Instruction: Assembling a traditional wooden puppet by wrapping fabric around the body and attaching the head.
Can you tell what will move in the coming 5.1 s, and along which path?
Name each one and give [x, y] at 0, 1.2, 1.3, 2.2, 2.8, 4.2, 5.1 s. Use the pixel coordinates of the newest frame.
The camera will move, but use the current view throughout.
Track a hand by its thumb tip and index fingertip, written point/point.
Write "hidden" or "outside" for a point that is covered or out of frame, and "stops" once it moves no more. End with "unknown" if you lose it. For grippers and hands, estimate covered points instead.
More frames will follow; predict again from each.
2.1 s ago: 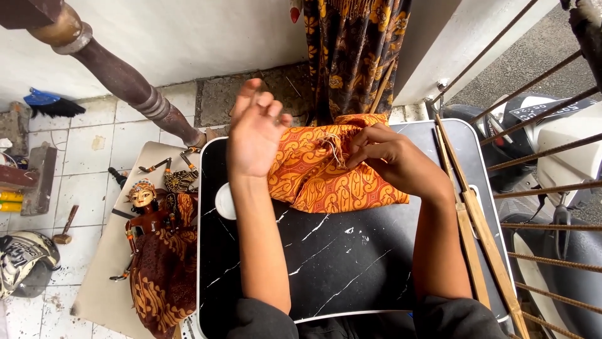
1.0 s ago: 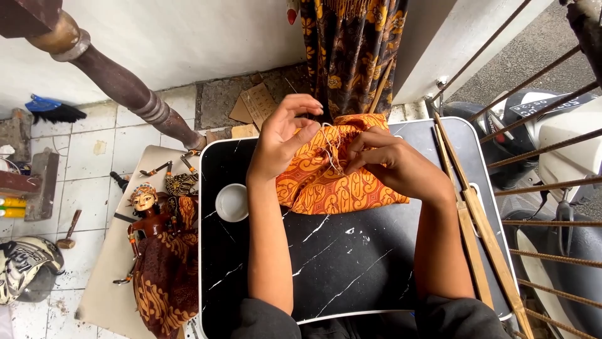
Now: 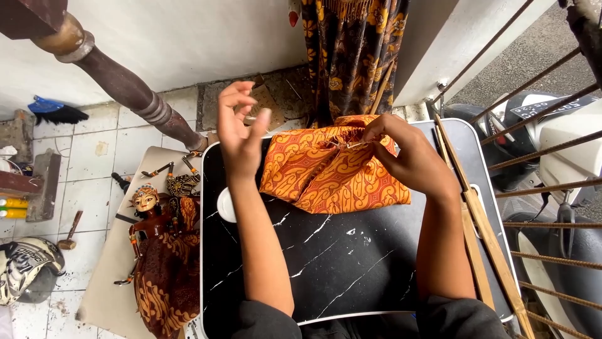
orange batik cloth: [335, 171] [354, 163] [355, 161] [309, 108] [376, 143] [298, 131] [372, 127]
left hand: [270, 107]/[254, 101] [335, 183]/[329, 117] [320, 164]/[326, 127] [234, 123]/[173, 87] [313, 126]/[299, 120] [243, 111]/[239, 94] [271, 110]/[265, 93]
right hand: [372, 144]/[364, 141] [391, 117]/[395, 92] [392, 114]/[398, 93] [413, 129]/[430, 83] [414, 114]/[437, 67] [365, 188]/[366, 146] [402, 142]/[389, 143]

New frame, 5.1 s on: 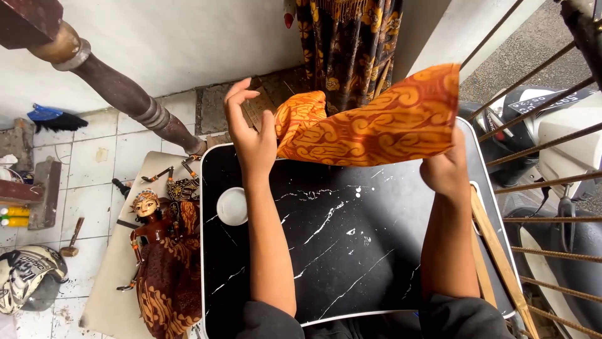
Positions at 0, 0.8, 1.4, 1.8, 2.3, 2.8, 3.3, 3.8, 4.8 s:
orange batik cloth: [367, 127] [319, 128] [355, 148] [357, 153] [348, 142] [331, 130] [332, 147] [339, 131] [317, 159]
left hand: [266, 113]/[259, 96] [277, 107]/[281, 106] [271, 136]/[291, 140] [358, 174]/[340, 126] [317, 114]/[325, 125] [255, 101]/[266, 106] [272, 105]/[285, 107] [280, 126]/[259, 88] [287, 101]/[271, 80]
right hand: [397, 142]/[384, 142] [370, 173]/[373, 173] [393, 114]/[386, 123] [386, 130]/[378, 129] [378, 139]/[391, 128] [415, 116]/[406, 103] [375, 131]/[378, 138] [424, 107]/[418, 100] [370, 175]/[363, 141]

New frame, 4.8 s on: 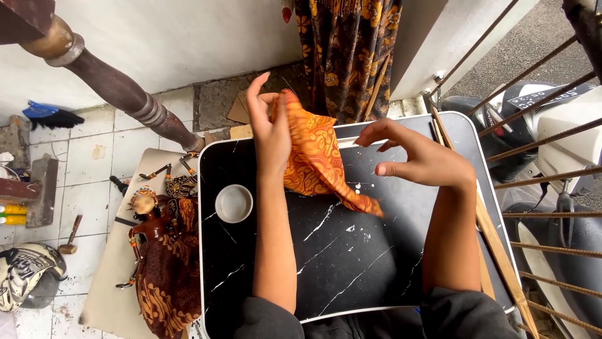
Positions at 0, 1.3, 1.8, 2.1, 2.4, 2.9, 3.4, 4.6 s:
orange batik cloth: [315, 155] [344, 150] [330, 145] [322, 142] [327, 127] [364, 144] [352, 122] [367, 137]
left hand: [284, 96]/[269, 75] [270, 126]/[275, 123] [250, 114]/[248, 100] [253, 121]/[236, 100] [254, 124]/[242, 104] [338, 172]/[333, 118] [282, 96]/[296, 98] [335, 154]/[330, 111]
right hand: [369, 170]/[362, 137] [403, 110]/[395, 117] [380, 138]/[388, 106] [377, 176]/[370, 118] [400, 116]/[390, 114] [420, 105]/[413, 93] [406, 115]/[434, 73] [419, 107]/[404, 109]

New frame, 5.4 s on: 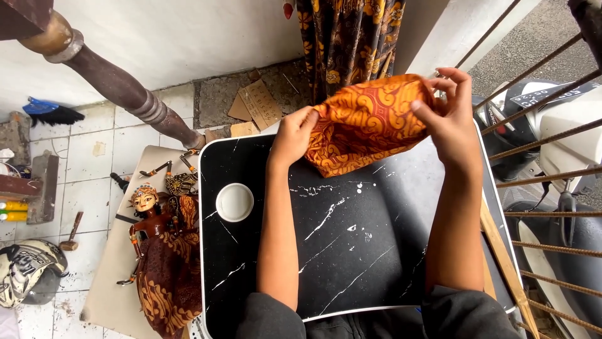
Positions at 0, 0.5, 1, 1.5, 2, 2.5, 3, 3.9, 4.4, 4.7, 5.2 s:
orange batik cloth: [369, 122] [329, 129] [342, 108] [349, 135] [358, 136] [338, 126] [342, 135] [328, 113] [351, 130] [359, 133] [346, 142]
left hand: [315, 110]/[327, 113] [278, 94]/[292, 98] [259, 98]/[276, 92] [283, 127]/[293, 95] [337, 117]/[340, 119] [308, 102]/[311, 113] [277, 106]/[281, 110] [263, 93]/[280, 84] [312, 108]/[286, 85] [337, 138]/[333, 117] [304, 109]/[306, 108]
right hand: [408, 102]/[438, 69] [357, 154]/[379, 111] [422, 97]/[423, 84] [420, 99]/[398, 102] [406, 101]/[401, 84] [366, 133]/[384, 90] [404, 111]/[389, 109] [388, 101]/[384, 90] [398, 103]/[391, 96] [392, 106]/[388, 97] [394, 109]/[385, 116]

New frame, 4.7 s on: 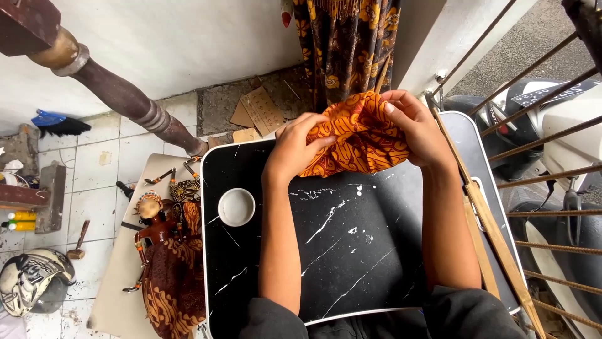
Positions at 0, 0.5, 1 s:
orange batik cloth: [356, 135] [344, 144] [331, 134]
left hand: [334, 139]/[330, 119] [302, 112]/[303, 111] [280, 99]/[292, 101]
right hand: [387, 107]/[383, 98] [390, 110]/[381, 117] [376, 107]/[377, 89]

